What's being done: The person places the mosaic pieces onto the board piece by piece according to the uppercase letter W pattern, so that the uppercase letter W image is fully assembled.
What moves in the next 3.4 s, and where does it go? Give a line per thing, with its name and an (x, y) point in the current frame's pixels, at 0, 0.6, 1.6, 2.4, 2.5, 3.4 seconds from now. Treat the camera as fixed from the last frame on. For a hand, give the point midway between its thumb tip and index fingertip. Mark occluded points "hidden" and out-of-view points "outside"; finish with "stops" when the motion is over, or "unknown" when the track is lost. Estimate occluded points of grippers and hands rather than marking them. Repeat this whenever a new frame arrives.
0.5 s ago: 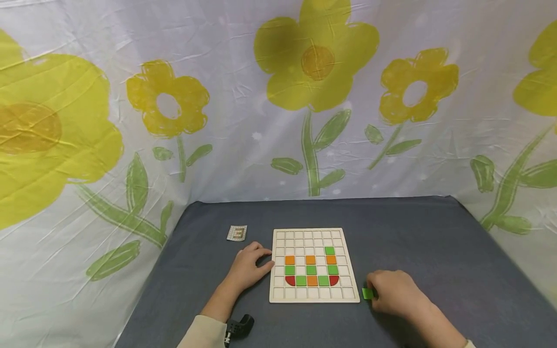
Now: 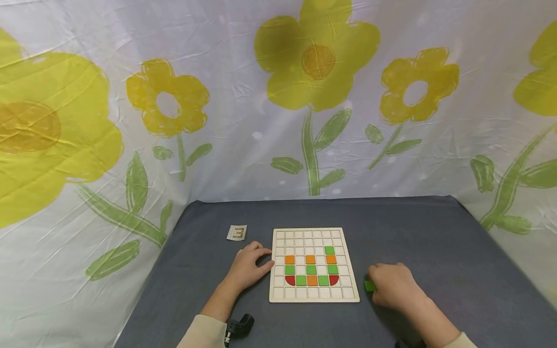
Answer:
green square mosaic tile: (370, 286) (351, 265) (295, 247) (286, 252) stops
right hand: (370, 285) (352, 265) (296, 249) (283, 249) stops

